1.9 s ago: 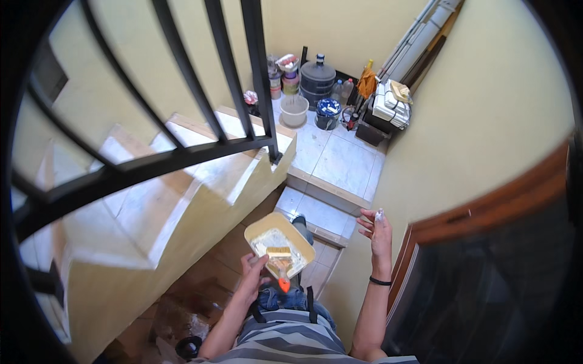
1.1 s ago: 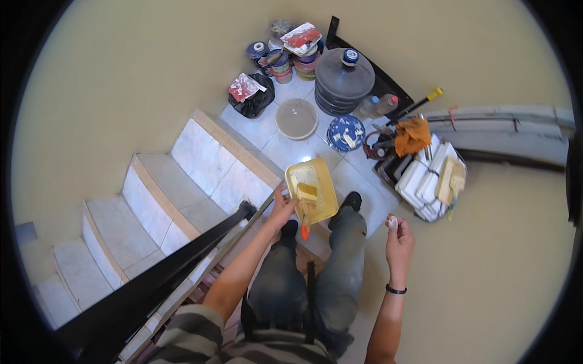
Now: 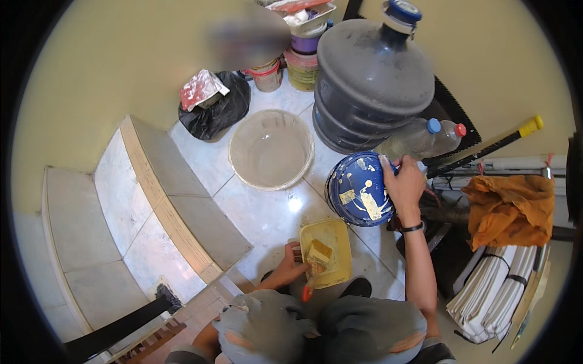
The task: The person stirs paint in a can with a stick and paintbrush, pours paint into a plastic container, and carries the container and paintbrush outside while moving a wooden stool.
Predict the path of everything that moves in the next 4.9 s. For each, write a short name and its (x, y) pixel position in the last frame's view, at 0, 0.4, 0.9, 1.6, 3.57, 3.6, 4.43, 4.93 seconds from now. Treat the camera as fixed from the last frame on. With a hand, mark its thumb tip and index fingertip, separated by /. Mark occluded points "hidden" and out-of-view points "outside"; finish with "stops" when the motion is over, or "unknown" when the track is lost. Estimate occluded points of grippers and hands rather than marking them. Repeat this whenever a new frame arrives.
paintbrush with orange-tipped handle: (315, 266) (318, 277) stops
blue paint can lid with paint-coated underside: (363, 188) (368, 199) (368, 198) (282, 275) (177, 252) stops
flat wooden stirring stick: hidden hidden hidden hidden (360, 189) (358, 181) (371, 200) (369, 204)
left hand: (309, 264)/(301, 245) (324, 238)/(304, 212) (357, 230)/(326, 179) (349, 258)/(298, 187) (300, 283)/(294, 272) stops
right hand: (386, 159)/(400, 166) (380, 156)/(396, 165) (368, 162)/(391, 166) (349, 221)/(387, 216) (364, 195)/(364, 192) (363, 188)/(363, 186) (378, 202)/(376, 198) (381, 209)/(380, 209)

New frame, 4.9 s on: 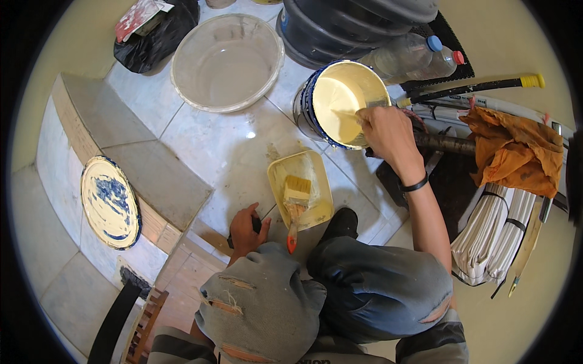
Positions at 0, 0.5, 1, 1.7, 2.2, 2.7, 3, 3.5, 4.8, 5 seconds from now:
paintbrush with orange-tipped handle: (295, 208) (295, 208) (295, 208) (295, 208) (295, 208) (297, 213) (282, 221) (278, 224) (295, 197) (302, 195)
flat wooden stirring stick: (353, 116) (379, 111) (367, 122) (367, 120) (373, 102) (349, 90) (347, 118) (348, 120) (356, 104) (356, 105)
right hand: (369, 123)/(366, 122) (417, 120)/(412, 109) (391, 123)/(389, 119) (371, 123)/(373, 125) (379, 103)/(382, 106) (360, 95)/(358, 97) (354, 123)/(354, 122) (355, 123)/(355, 121) (368, 107)/(369, 108) (367, 108)/(368, 110)

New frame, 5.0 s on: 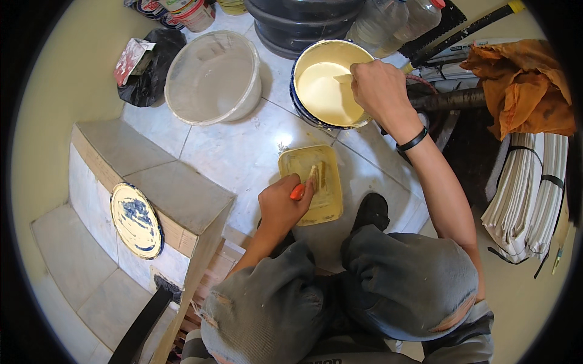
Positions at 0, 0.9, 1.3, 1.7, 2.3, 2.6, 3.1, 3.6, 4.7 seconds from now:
paintbrush with orange-tipped handle: (308, 183) (305, 184) (309, 188) (305, 191) (291, 201) (302, 216) (293, 209) (295, 214) (265, 217)
flat wooden stirring stick: (349, 78) (347, 76) (349, 78) (346, 76) (348, 82) (346, 74) (351, 76) (363, 107) (373, 93)
left hand: (311, 182)/(297, 193) (314, 198)/(306, 200) (319, 195)/(310, 198) (306, 200)/(293, 207) (293, 203)/(281, 215) (300, 222)/(287, 231) (285, 222)/(272, 207) (254, 154)/(268, 143) (235, 237)/(234, 231)
right hand: (361, 79)/(364, 80) (363, 75)/(364, 77) (365, 75)/(367, 75) (359, 72)/(362, 70) (365, 77)/(365, 76) (362, 73)/(365, 72) (371, 78)/(375, 78) (384, 115)/(390, 114) (400, 104)/(399, 104)

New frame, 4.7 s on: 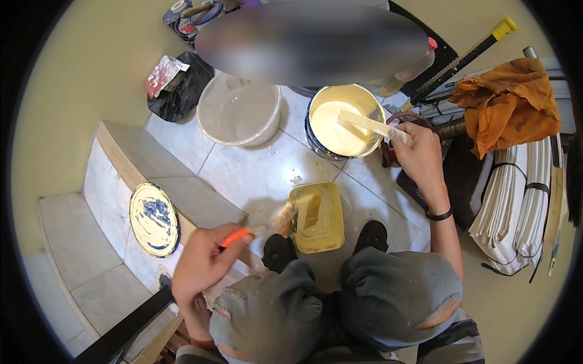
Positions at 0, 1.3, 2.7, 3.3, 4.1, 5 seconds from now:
paintbrush with orange-tipped handle: (278, 223) (325, 127) (330, 135) (329, 139) (325, 131) (328, 133)
flat wooden stirring stick: (373, 126) (390, 148) (365, 118) (386, 147) (375, 146) (390, 156)
left hand: (250, 240)/(247, 237) (298, 157)/(301, 155) (298, 158)/(311, 167) (294, 155)/(310, 166) (286, 145)/(302, 158) (286, 148)/(301, 161)
right hand: (395, 135)/(395, 135) (414, 165)/(409, 168) (390, 134)/(381, 139) (416, 175)/(408, 180) (407, 195)/(401, 170) (417, 181)/(410, 179)

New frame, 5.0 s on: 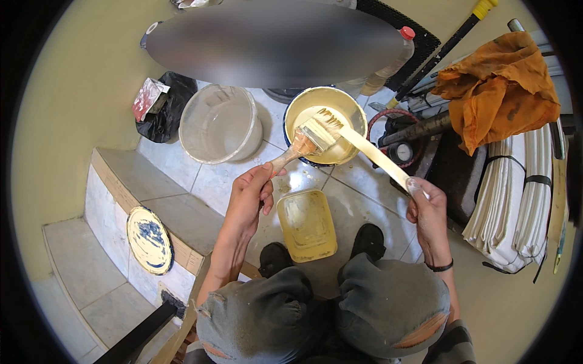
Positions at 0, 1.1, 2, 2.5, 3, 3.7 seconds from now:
paintbrush with orange-tipped handle: (305, 142) (316, 148) (311, 146) (312, 144) (304, 138) (298, 137)
flat wooden stirring stick: (378, 157) (360, 120) (341, 118) (368, 128) (367, 152) (350, 148)
left hand: (266, 161)/(283, 172) (284, 178)/(282, 177) (280, 176)/(280, 174) (276, 176)/(274, 174) (273, 174)/(273, 172) (268, 174)/(268, 171)
right hand: (408, 182)/(401, 180) (381, 144)/(373, 139) (374, 166)/(368, 140) (393, 180)/(397, 153) (393, 194)/(387, 169) (385, 179)/(368, 180)

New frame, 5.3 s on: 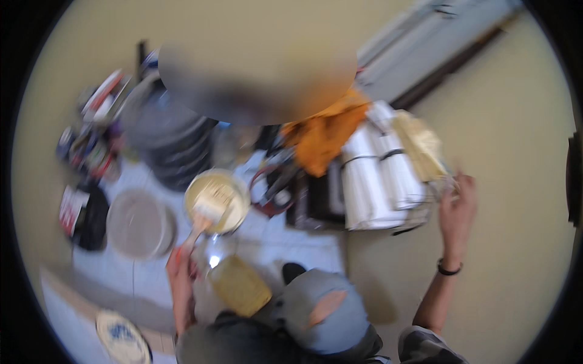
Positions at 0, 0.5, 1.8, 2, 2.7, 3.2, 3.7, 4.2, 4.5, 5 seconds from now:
yellow plastic container: (240, 285) (240, 285) (240, 285) (240, 285) (243, 282) (249, 269) (254, 257) stops
paintbrush with orange-tipped handle: (204, 217) (235, 209) (258, 284) stops
blue paint can: (218, 201) (218, 201) (219, 200) (216, 205) (217, 195) (224, 259) (238, 266) (246, 270) (250, 277) (242, 297)
left hand: (186, 245)/(197, 247) (232, 252)/(234, 242) (177, 204)/(193, 204) (185, 210)/(202, 199) (233, 281)/(229, 281) (177, 283)/(205, 272) (181, 286)/(209, 277) (163, 296)/(181, 285) (168, 320)/(179, 311) (191, 336)/(198, 334)
right hand: (447, 184)/(452, 167) (243, 241)/(233, 236) (262, 252)/(264, 244) (207, 185)/(216, 181) (240, 107)/(215, 137) (231, 205)/(222, 243) (281, 206)/(258, 245) (277, 313)/(256, 305) (289, 317)/(271, 304) (270, 320)/(256, 309)

